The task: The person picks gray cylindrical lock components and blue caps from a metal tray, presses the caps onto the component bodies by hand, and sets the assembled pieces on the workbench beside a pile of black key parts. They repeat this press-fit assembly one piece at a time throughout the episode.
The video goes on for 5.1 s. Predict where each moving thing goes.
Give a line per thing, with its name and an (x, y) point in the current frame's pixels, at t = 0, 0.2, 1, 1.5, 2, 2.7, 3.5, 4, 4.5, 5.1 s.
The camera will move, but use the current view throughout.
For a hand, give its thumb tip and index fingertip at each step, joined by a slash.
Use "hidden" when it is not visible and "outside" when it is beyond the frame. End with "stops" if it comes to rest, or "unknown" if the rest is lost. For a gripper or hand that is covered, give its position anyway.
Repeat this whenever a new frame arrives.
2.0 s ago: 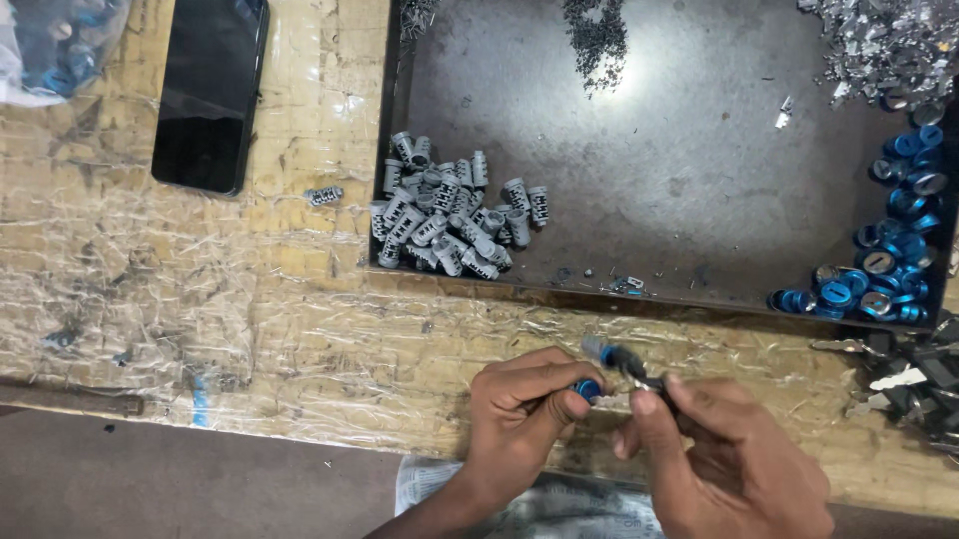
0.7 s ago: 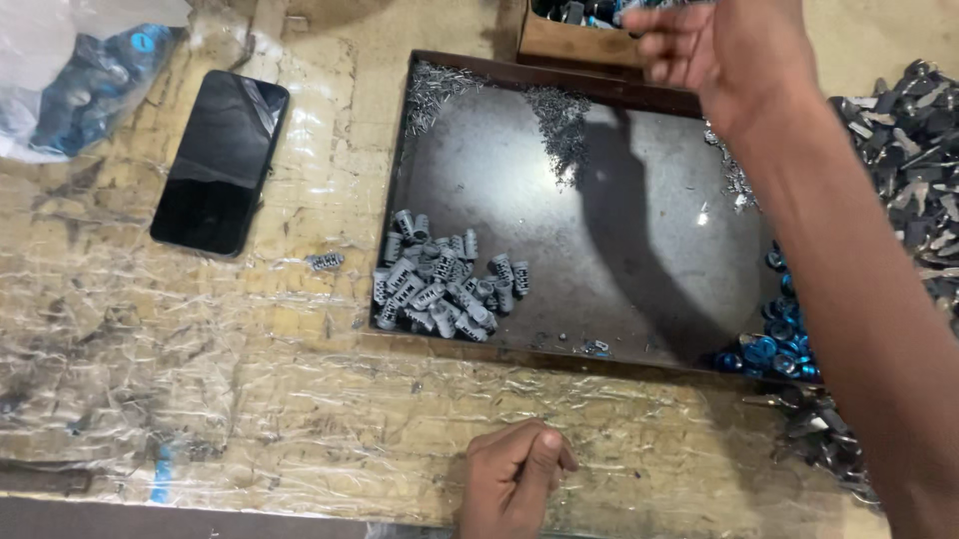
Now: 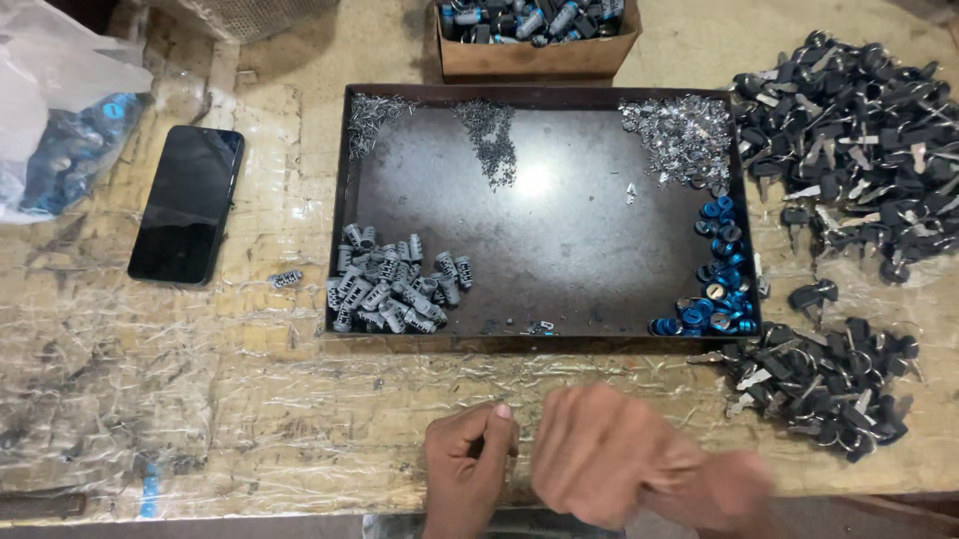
left hand: (503, 407)/(505, 445) (501, 400)/(492, 435) (493, 400)/(488, 440) (491, 397)/(490, 443) (487, 396)/(485, 442) (483, 400)/(485, 445) unknown
right hand: (753, 430)/(639, 478) (641, 441)/(591, 463) (640, 463)/(592, 470) (649, 469)/(599, 475) (636, 424)/(593, 440) (627, 442)/(586, 444) (596, 493)/(613, 474) (570, 455)/(583, 441) (593, 469)/(613, 462) (582, 469)/(596, 461)

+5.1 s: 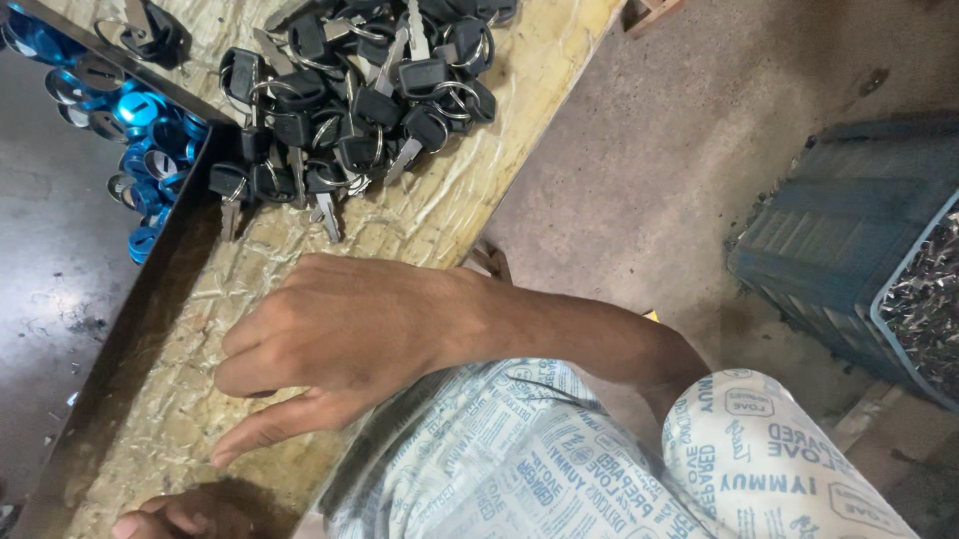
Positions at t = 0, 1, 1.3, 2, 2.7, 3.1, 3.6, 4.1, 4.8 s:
small silver metal plate: outside outside outside outside outside outside (147, 475) hidden hidden
left hand: (138, 505)/(200, 510) (167, 488)/(212, 506) (189, 463)/(230, 486) (205, 433)/(267, 453) (222, 404)/(272, 423) (209, 406)/(261, 422) (188, 440)/(217, 425) (214, 409)/(221, 404) (219, 407)/(229, 413)
right hand: (239, 464)/(303, 382) (237, 451)/(296, 375) (245, 441)/(296, 369) (271, 281)/(268, 260) outside outside (145, 364)/(122, 346) outside outside

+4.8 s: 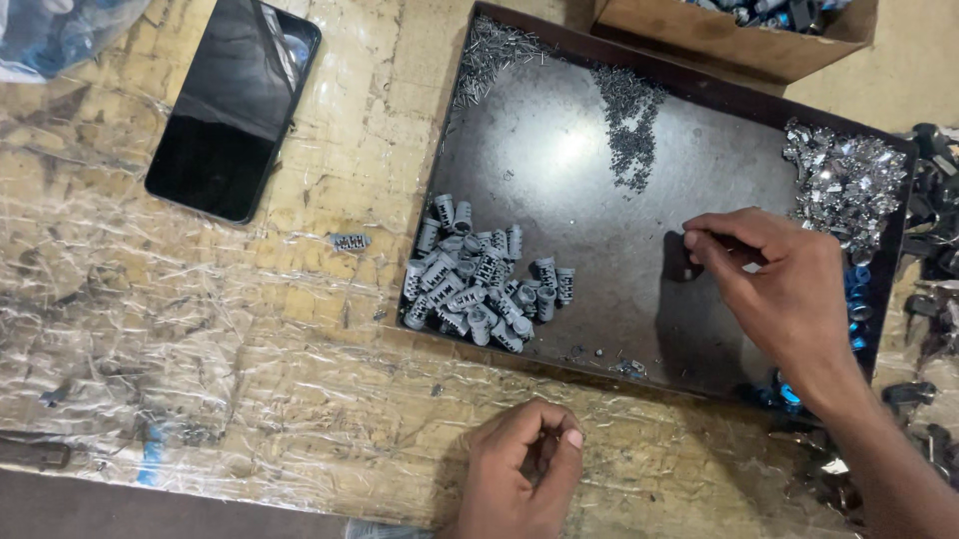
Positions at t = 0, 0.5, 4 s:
left hand: (575, 434)/(573, 442) (570, 428)/(570, 436) (413, 380)/(415, 387)
right hand: (693, 237)/(690, 223) (659, 237)/(660, 222) (555, 498)/(559, 481)

